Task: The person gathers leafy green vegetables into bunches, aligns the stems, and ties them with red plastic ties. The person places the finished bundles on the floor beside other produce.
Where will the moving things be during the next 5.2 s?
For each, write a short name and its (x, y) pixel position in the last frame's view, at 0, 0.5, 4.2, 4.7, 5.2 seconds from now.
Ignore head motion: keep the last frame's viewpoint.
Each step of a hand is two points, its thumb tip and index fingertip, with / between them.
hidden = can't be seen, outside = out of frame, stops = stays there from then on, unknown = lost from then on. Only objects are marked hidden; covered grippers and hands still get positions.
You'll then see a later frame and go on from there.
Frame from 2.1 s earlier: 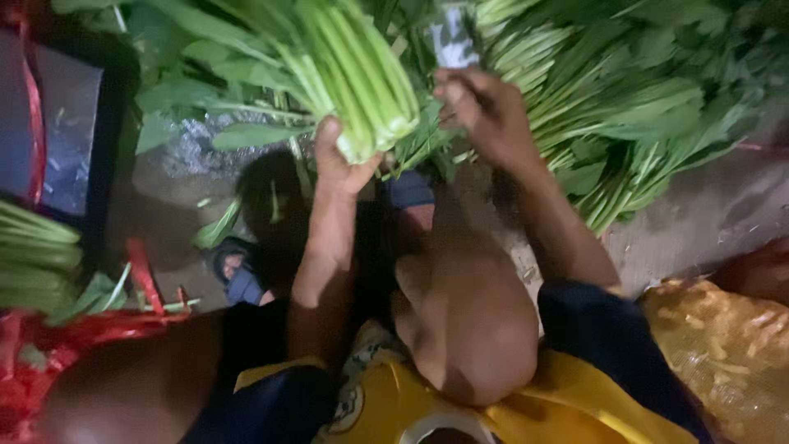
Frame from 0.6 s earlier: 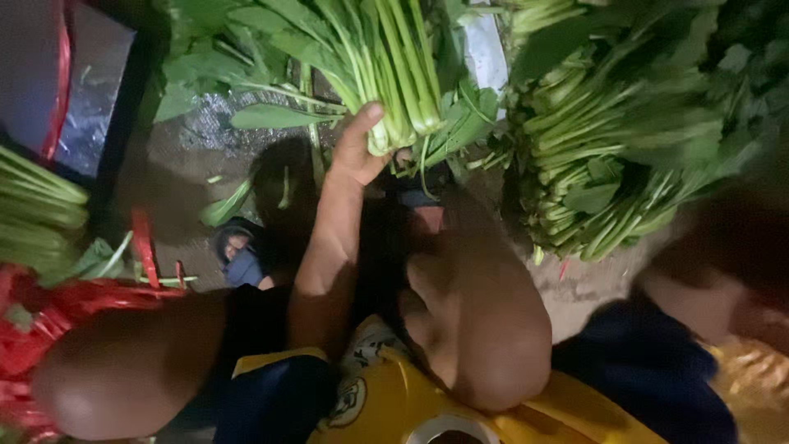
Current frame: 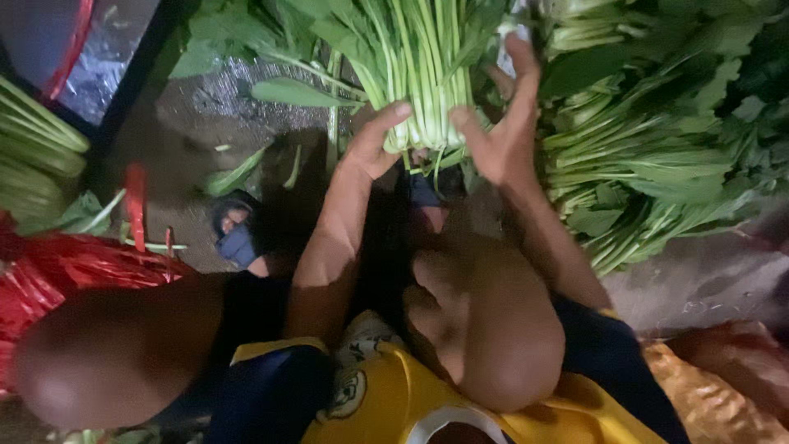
bunch of leafy greens: (413, 62) outside hidden hidden hidden
left hand: (407, 106)/(428, 105) (416, 101)/(383, 17) (97, 43)/outside (440, 204)/(462, 202) (454, 153)/(446, 142)
right hand: (459, 107)/(520, 40) (434, 69)/(463, 29) (351, 112)/(349, 82) (549, 196)/(541, 151) unknown

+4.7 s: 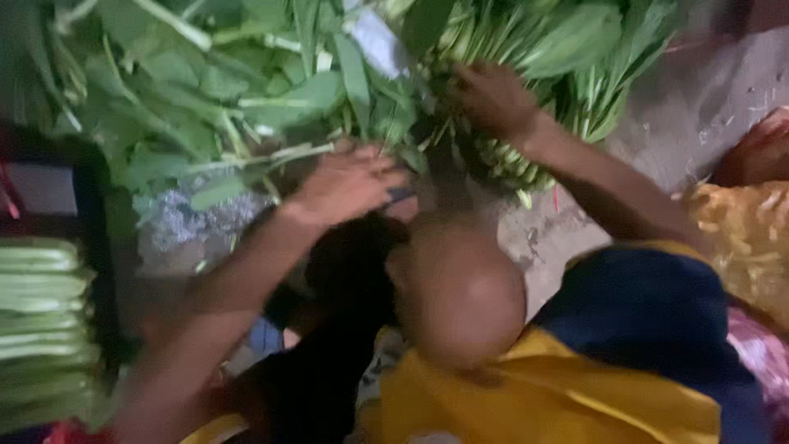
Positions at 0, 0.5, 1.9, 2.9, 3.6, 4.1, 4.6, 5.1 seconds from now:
bunch of leafy greens: hidden hidden (343, 75) (315, 82) (314, 76) (325, 70) (261, 76) (261, 74)
left hand: (375, 187)/(394, 172) (361, 138)/(353, 134) (385, 107)/(396, 89) (342, 100)/(360, 87) (362, 107)/(355, 97) (360, 103)/(369, 105) (259, 74)/(276, 65) (306, 81)/(296, 85)

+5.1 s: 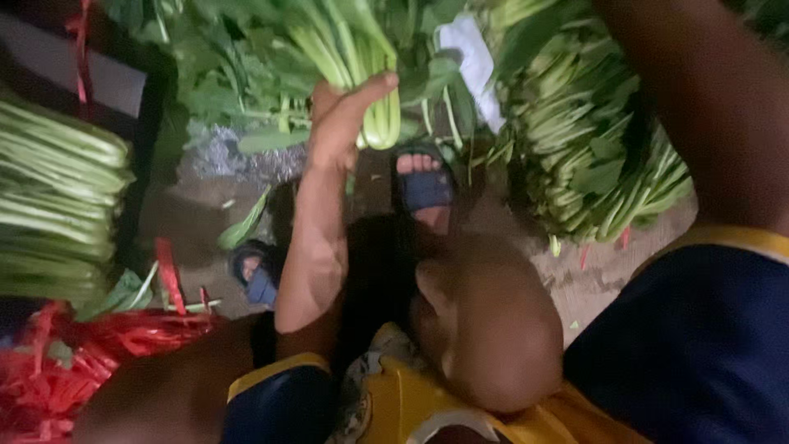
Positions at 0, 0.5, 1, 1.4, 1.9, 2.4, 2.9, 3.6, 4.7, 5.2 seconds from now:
bunch of leafy greens: (345, 55) (343, 56) (345, 52) (342, 47) (359, 58) (376, 69) (439, 12) outside outside (40, 143)
left hand: (387, 77)/(375, 75) (337, 74)/(371, 64) (330, 66)/(377, 38) (359, 96)/(386, 80) (381, 103)/(404, 98) (404, 106)/(404, 91) (403, 110)/(386, 84) (139, 39)/(119, 11) outside (50, 155)/outside
right hand: (403, 170)/(405, 148) (405, 167)/(408, 144) (428, 127)/(425, 100) (398, 147)/(386, 126) (400, 102)/(414, 63) (442, 71)/(453, 72) (443, 105)/(445, 60) outside outside unknown

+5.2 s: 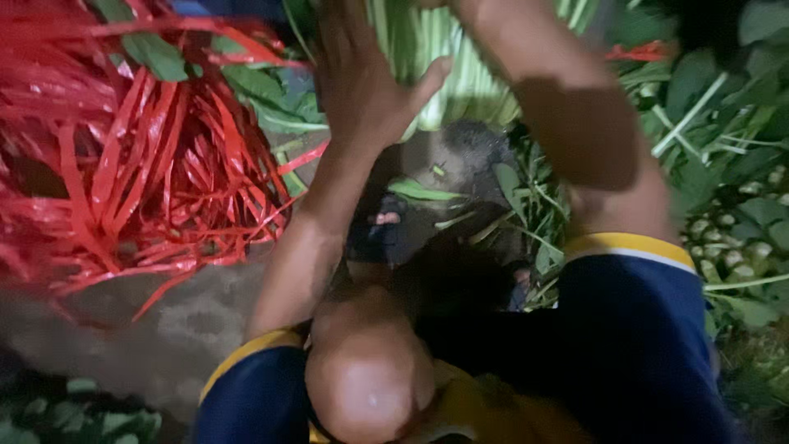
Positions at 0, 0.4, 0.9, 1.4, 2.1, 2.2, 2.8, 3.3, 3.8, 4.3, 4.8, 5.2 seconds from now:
bunch of leafy greens: (438, 49) (452, 70) hidden hidden hidden hidden hidden hidden hidden hidden hidden hidden
bunch of leafy greens: hidden hidden hidden (681, 378) (669, 319) (661, 286) (586, 221) (577, 224) (596, 237) (578, 226) (586, 228) (598, 237)
left hand: (437, 67)/outside (418, 80)/outside (289, 76)/(218, 18) unknown

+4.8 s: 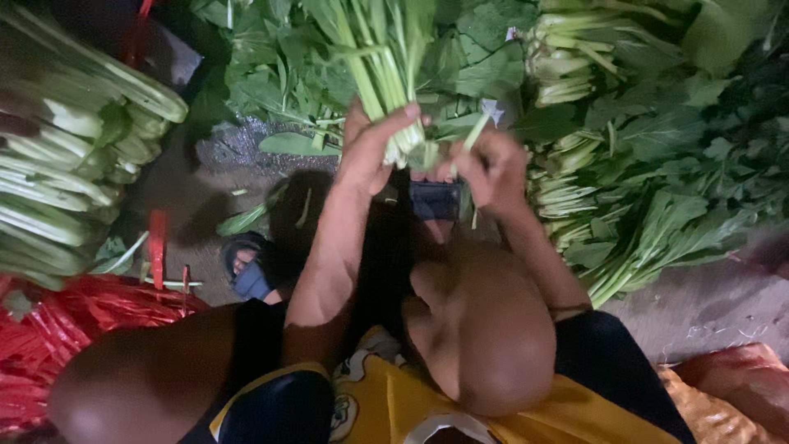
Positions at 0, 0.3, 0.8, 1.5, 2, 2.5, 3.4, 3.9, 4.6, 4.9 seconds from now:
bunch of leafy greens: (382, 68) (388, 68) (393, 50) (267, 39) (345, 44) (381, 61) (400, 66) (404, 69) (396, 69) (396, 61)
left hand: (414, 113)/(394, 80) (417, 102)/(392, 67) (432, 116)/(388, 71) (334, 72)/(273, 58) (371, 116)/(384, 81) (394, 111)/(419, 77) (422, 117)/(430, 101) (424, 119)/(435, 116) (404, 112)/(441, 96) (402, 150)/(432, 114)
right hand: (451, 149)/(445, 146) (439, 144)/(448, 107) (418, 74)/(429, 51) (464, 185)/(471, 163) (582, 16)/(578, 17) (696, 152)/(756, 115) (440, 141)/(454, 117) unknown

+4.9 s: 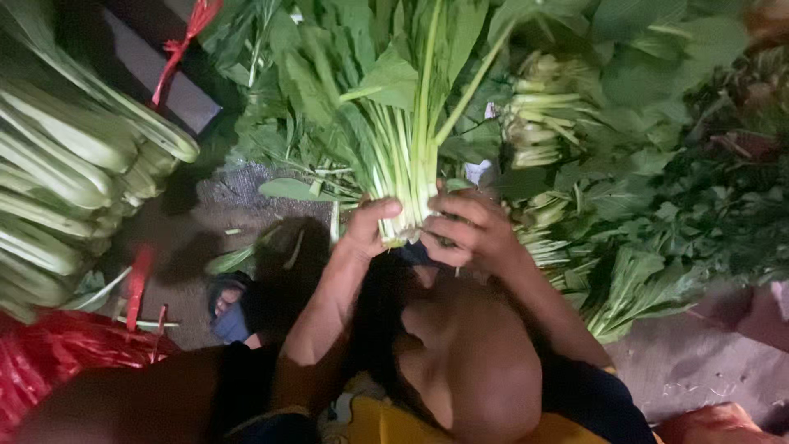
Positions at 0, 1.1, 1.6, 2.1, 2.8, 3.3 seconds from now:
bunch of leafy greens: (394, 130) outside (329, 1) outside outside outside
left hand: (395, 204)/(422, 175) (342, 34)/(359, 21) (409, 86)/(398, 46) outside outside outside
right hand: (420, 233)/(430, 221) (302, 88)/(328, 38) (319, 177)/(318, 76) outside outside outside

